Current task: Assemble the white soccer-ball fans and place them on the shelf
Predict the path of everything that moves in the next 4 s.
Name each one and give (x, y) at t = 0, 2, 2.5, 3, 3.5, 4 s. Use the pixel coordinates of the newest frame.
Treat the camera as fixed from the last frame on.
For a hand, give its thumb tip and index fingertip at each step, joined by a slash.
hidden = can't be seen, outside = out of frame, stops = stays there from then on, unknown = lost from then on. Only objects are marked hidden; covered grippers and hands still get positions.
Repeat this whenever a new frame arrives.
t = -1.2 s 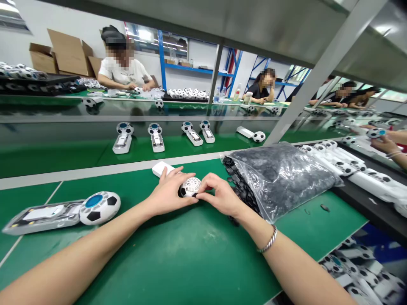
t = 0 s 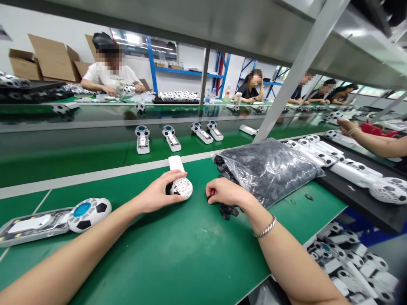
white soccer-ball fan: (179, 180) hidden hidden (190, 177) (188, 183) (188, 183)
small black plastic patch: (209, 199) hidden hidden hidden (194, 187) (182, 195)

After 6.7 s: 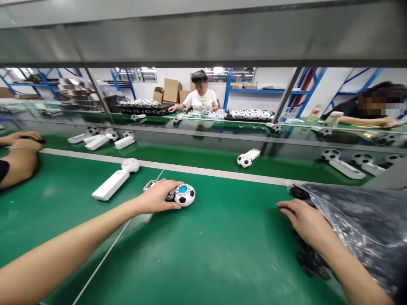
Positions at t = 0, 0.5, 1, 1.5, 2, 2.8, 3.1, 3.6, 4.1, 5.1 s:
white soccer-ball fan: (173, 193) (213, 188) (232, 196) (248, 202) (249, 202) (239, 194) (242, 194) stops
small black plastic patch: hidden (280, 201) (274, 201) (258, 212) (259, 213) (241, 203) stops
small black plastic patch: hidden hidden hidden hidden hidden (283, 218) (274, 209) (268, 207) (263, 210) (255, 212)
left hand: (181, 206)/(184, 181) (214, 200)/(215, 186) (240, 206)/(242, 184) (261, 218)/(261, 194) (262, 218)/(259, 198) (236, 197)/(254, 191) (236, 197)/(255, 191) (255, 219)/(256, 193) stops
right hand: (284, 208)/(277, 207) (284, 203)/(276, 200) (277, 204)/(273, 201) (261, 215)/(265, 214) (260, 213)/(268, 204) (292, 216)/(282, 215) (278, 211)/(271, 207) (272, 209)/(267, 208) (268, 213)/(264, 211) (258, 213)/(260, 201)

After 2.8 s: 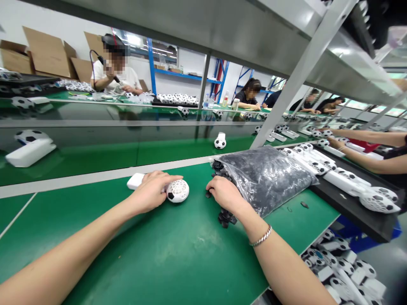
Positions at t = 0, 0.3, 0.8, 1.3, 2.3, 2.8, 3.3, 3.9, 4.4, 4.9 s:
white soccer-ball fan: (167, 188) (170, 187) (170, 187) (170, 187) (174, 188) (177, 188) (178, 188) (180, 185) stops
small black plastic patch: (208, 192) (199, 189) (192, 191) (187, 196) (183, 200) (182, 199) (179, 203) (171, 202) stops
small black plastic patch: hidden hidden hidden hidden hidden hidden (205, 204) (194, 198) (186, 202) (185, 201)
left hand: (164, 192)/(182, 178) (164, 191)/(183, 178) (184, 207)/(184, 180) (184, 207)/(184, 179) (184, 207)/(184, 182) (185, 205)/(186, 184) (184, 214)/(190, 185) (181, 209)/(191, 188) (183, 209)/(190, 187) (185, 206)/(189, 187)
right hand: (213, 188)/(207, 190) (202, 190)/(196, 189) (195, 191)/(191, 192) (192, 197)/(189, 196) (185, 200)/(186, 187) (183, 197)/(182, 185) (209, 205)/(208, 204) (197, 197)/(191, 194) (191, 202)/(188, 203) (186, 202)/(191, 200)

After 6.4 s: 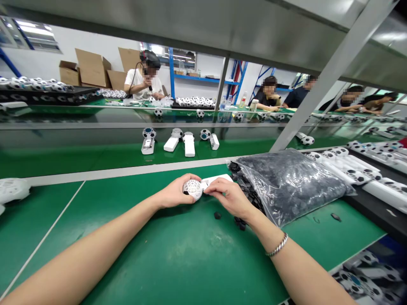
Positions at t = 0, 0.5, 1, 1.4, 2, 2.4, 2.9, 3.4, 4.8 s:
white soccer-ball fan: (205, 186) (206, 185) (205, 185) (199, 181) (157, 148) (135, 131) (161, 136) stops
white soccer-ball fan: (11, 194) (11, 194) (11, 194) (11, 194) (11, 194) (11, 194) hidden hidden (193, 183)
left hand: (194, 200)/(200, 182) (201, 201)/(203, 184) (201, 200)/(204, 186) (193, 178)/(193, 173) (183, 150)/(184, 155) (146, 143)/(139, 146) unknown
right hand: (211, 191)/(205, 192) (203, 195)/(201, 193) (201, 196)/(204, 193) (210, 194)/(210, 174) (211, 200)/(210, 187) (224, 225)/(215, 212) (216, 218)/(212, 209) (210, 193)/(205, 192) (206, 192)/(206, 177)

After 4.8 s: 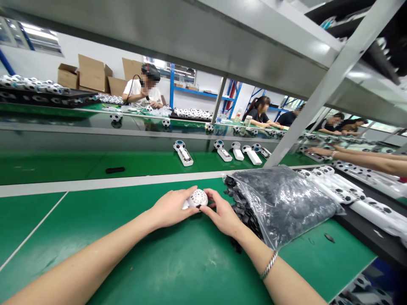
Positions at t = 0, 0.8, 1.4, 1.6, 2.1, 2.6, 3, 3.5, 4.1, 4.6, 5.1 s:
white soccer-ball fan: (191, 201) (189, 205) (188, 202) (188, 201) (187, 197) (186, 195) (186, 194) (188, 193) (186, 196) (188, 196) (189, 199)
small black plastic patch: (199, 207) (200, 209) (189, 209) (188, 208) (187, 205) (183, 207) stops
small black plastic patch: hidden hidden hidden hidden hidden (206, 204) (196, 211) stops
left hand: (197, 208)/(199, 186) (198, 212)/(200, 191) (187, 209)/(201, 193) (202, 217)/(200, 193) (201, 215)/(199, 191) (192, 209)/(196, 191) (191, 209)/(194, 191) (193, 209)/(193, 190) (199, 216)/(200, 191) (196, 213)/(200, 191) (196, 215)/(199, 193)
right hand: (202, 207)/(203, 192) (207, 202)/(206, 193) (220, 204)/(219, 203) (218, 197)/(214, 196) (213, 197)/(207, 192) (209, 204)/(207, 202) (196, 214)/(196, 210) (194, 214)/(199, 202) (198, 211)/(200, 195) (197, 212)/(198, 196) (221, 193)/(223, 189)

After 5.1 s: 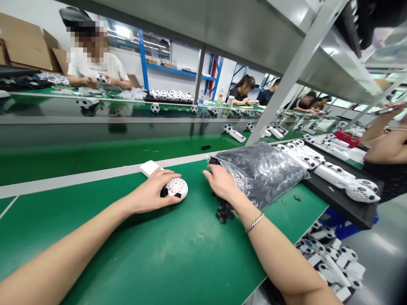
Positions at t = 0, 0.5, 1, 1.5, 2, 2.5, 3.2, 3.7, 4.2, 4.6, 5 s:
white soccer-ball fan: (168, 184) (168, 183) (174, 182) (176, 184) (175, 182) (177, 181) (183, 182) stops
small black plastic patch: (177, 196) (177, 195) (168, 198) (168, 199) (169, 197) hidden hidden hidden hidden hidden hidden
small black plastic patch: hidden hidden hidden (186, 189) (181, 197) (182, 195) hidden hidden hidden hidden hidden
small black plastic patch: hidden hidden hidden hidden hidden hidden hidden hidden (193, 185) (182, 192) (177, 194)
left hand: (180, 199)/(182, 177) (187, 201)/(180, 176) (176, 203)/(187, 183) (176, 206)/(188, 185) (183, 204)/(189, 186) (184, 201)/(189, 184) (177, 206)/(185, 181) (177, 198)/(182, 183) stops
right hand: (205, 174)/(206, 171) (209, 184)/(205, 182) (190, 189)/(190, 191) (190, 191)/(187, 189) (184, 196)/(181, 193) (200, 174)/(199, 170) (217, 177)/(211, 173) (212, 182)/(210, 186) (196, 184)/(193, 183) (186, 191)/(180, 187) (181, 194)/(181, 193)

